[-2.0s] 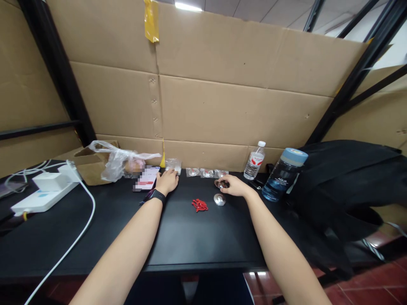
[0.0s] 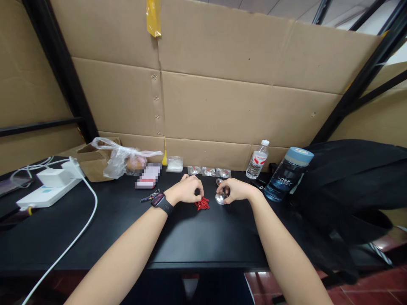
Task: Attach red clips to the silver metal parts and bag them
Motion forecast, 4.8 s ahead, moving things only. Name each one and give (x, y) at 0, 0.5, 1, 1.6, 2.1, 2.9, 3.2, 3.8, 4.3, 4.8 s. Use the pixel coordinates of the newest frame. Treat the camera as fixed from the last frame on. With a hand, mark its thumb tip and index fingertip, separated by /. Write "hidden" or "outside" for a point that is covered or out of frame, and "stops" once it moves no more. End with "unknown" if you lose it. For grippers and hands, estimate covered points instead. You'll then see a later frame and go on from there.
small clear plastic bag: (223, 172) (223, 172) (223, 172) (223, 172) (223, 172) (223, 173) (225, 176) (212, 171) (207, 170) (215, 172)
round silver metal disc: (220, 181) (220, 181) (222, 180) (207, 173) (219, 190) (221, 198) stops
round silver metal disc: (223, 172) (223, 172) (223, 172) (223, 172) (223, 172) (222, 173) (227, 176) (218, 169) (209, 172) (208, 178)
pile of red clips: (202, 203) (202, 200) (192, 194) stops
left hand: (201, 197)/(202, 197) (202, 206)/(207, 201) (199, 190)/(198, 188) (205, 178)/(205, 176) (191, 187)/(192, 188) (199, 187)/(195, 190) (199, 183)/(199, 184) (204, 175)/(204, 176) (202, 172)/(202, 170) (205, 179)/(203, 182)
right hand: (226, 204)/(218, 195) (221, 192)/(217, 188) (220, 185)/(216, 175) (208, 180)/(214, 175) (221, 198)/(217, 186) (225, 180)/(223, 173) (230, 175)/(227, 174) (222, 168)/(222, 168) (216, 172)/(217, 171) (228, 171)/(227, 169)

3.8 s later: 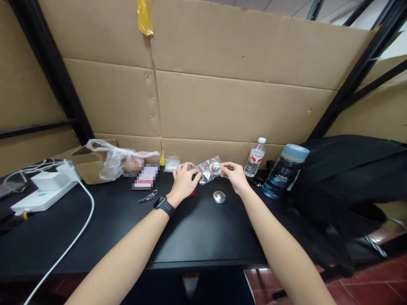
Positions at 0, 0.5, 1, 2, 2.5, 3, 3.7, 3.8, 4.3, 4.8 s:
small clear plastic bag: (209, 169) (204, 169) (213, 171) (209, 175) (210, 176) (221, 178) (223, 176) (223, 176) (223, 176) hidden
round silver metal disc: (215, 168) (206, 171) (206, 177) (208, 181) (208, 181) (207, 186) (207, 186) (207, 186) (204, 187) hidden
left hand: (201, 174)/(201, 175) (200, 171)/(199, 169) (202, 178)/(201, 181) (203, 176)/(206, 177) (204, 179)/(204, 180) (190, 187)/(190, 188) (195, 184)/(197, 184) (197, 183)/(203, 184) (202, 187)/(206, 191) (204, 186)/(203, 189)
right hand: (219, 166)/(220, 167) (213, 171)/(214, 169) (226, 169)/(225, 167) (204, 187)/(202, 172) (204, 188)/(208, 176) (224, 193)/(219, 183) (226, 204)/(221, 194) (226, 204)/(221, 194) (222, 200)/(216, 194) (214, 192)/(210, 183)

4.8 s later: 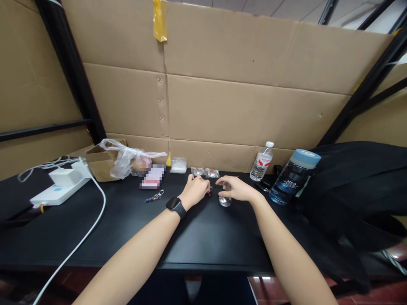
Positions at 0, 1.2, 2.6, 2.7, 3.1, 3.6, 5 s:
small clear plastic bag: hidden hidden (211, 180) (210, 179) (208, 176) (202, 163) (177, 163)
left hand: (210, 188)/(209, 192) (199, 198)/(200, 197) (209, 179)/(210, 182) (208, 176)/(209, 179) (203, 171)/(202, 165) (198, 173)/(204, 173) (185, 171)/(187, 170)
right hand: (220, 195)/(216, 186) (223, 192)/(222, 187) (217, 175)/(224, 166) (216, 178)/(219, 174) (214, 183)/(213, 165) (216, 178)/(214, 167) (220, 172)/(220, 172)

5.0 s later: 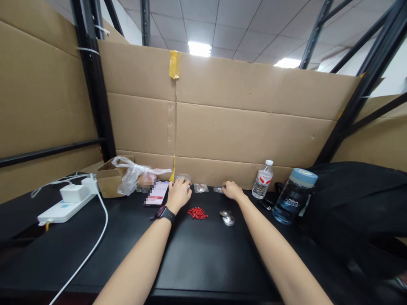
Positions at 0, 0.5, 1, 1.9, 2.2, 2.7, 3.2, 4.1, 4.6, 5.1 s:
small clear plastic bag: (219, 190) (232, 196) (229, 192) (221, 196) (217, 194) (183, 182) stops
round silver metal disc: (220, 190) (236, 196) (235, 197) (223, 198) (227, 198) (231, 198) (235, 198) (235, 200) (234, 196) (219, 196)
left hand: (189, 188)/(191, 186) (200, 193)/(203, 192) (210, 202)/(218, 191) (215, 201)/(222, 203) (213, 200)/(219, 201) (181, 191)/(185, 187) (182, 193)/(185, 186) (188, 194)/(189, 189) (189, 194)/(190, 190) (218, 199)/(218, 197)
right hand: (223, 189)/(222, 189) (238, 188)/(236, 190) (235, 182)/(232, 180) (224, 192)/(223, 189) (224, 192)/(222, 185) (227, 192)/(224, 188) (233, 201)/(231, 192) (235, 199)/(233, 200) (235, 193)/(234, 195) (218, 192)/(218, 194)

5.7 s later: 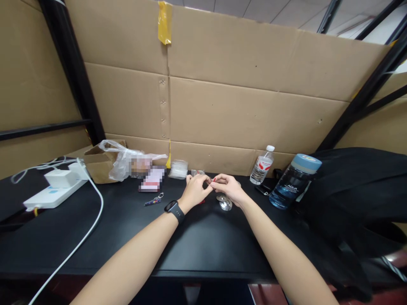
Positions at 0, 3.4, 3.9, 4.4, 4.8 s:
round silver metal disc: (213, 182) hidden (231, 183) stops
left hand: (213, 185)/(211, 186) (225, 197)/(234, 192) (194, 174)/(194, 171) (190, 173)/(191, 166) (190, 178)/(190, 176)

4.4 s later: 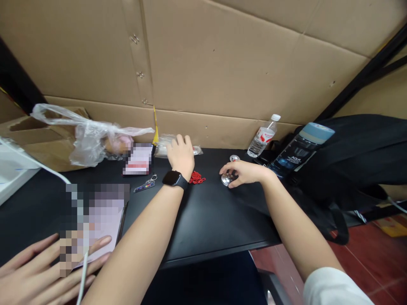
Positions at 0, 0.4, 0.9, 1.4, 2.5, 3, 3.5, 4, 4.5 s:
round silver metal disc: (235, 158) (235, 158) (235, 159) (236, 159) (226, 155) (228, 156) (224, 156) (225, 160) (225, 177)
left hand: (187, 150)/(187, 142) (187, 156)/(186, 153) (201, 159)/(200, 153) (204, 160)/(198, 160) (219, 156)/(225, 153) (224, 156)/(226, 153) (222, 156)/(221, 157) (206, 165)/(205, 167) (191, 169)/(194, 171)
right hand: (231, 188)/(220, 175) (231, 188)/(220, 176) (229, 168)/(224, 164) (235, 164)/(230, 160) (231, 152)/(229, 155) (231, 151)/(228, 150) (224, 159)/(221, 150) (221, 172)/(220, 160) (230, 188)/(223, 176)

